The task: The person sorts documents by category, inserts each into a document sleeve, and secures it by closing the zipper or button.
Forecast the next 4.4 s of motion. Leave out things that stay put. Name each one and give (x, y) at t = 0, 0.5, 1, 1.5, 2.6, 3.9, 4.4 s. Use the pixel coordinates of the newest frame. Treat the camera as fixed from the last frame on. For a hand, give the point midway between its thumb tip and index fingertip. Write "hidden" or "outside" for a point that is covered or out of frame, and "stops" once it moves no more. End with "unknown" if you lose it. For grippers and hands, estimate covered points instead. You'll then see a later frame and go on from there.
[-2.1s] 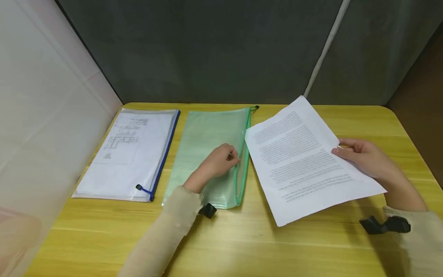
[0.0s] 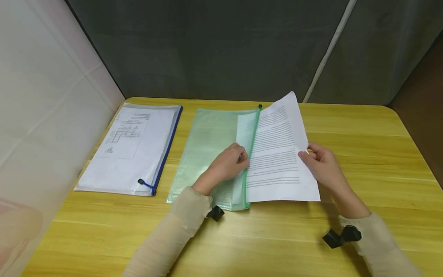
printed text sheet: (273, 155) (261, 155) (254, 156) (254, 156) (233, 156) (225, 158) (225, 158)
right hand: (288, 147) (276, 149) (271, 149) (276, 148) (254, 150) (256, 123) unknown

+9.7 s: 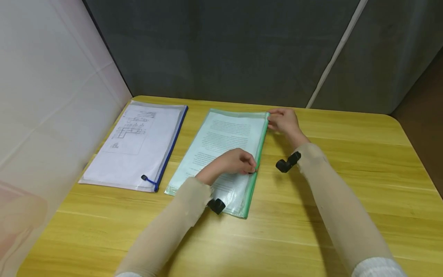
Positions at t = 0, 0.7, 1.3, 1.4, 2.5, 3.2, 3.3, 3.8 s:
left hand: (244, 170) (233, 196) (222, 222) (222, 224) (222, 193) (227, 182) (226, 181) unknown

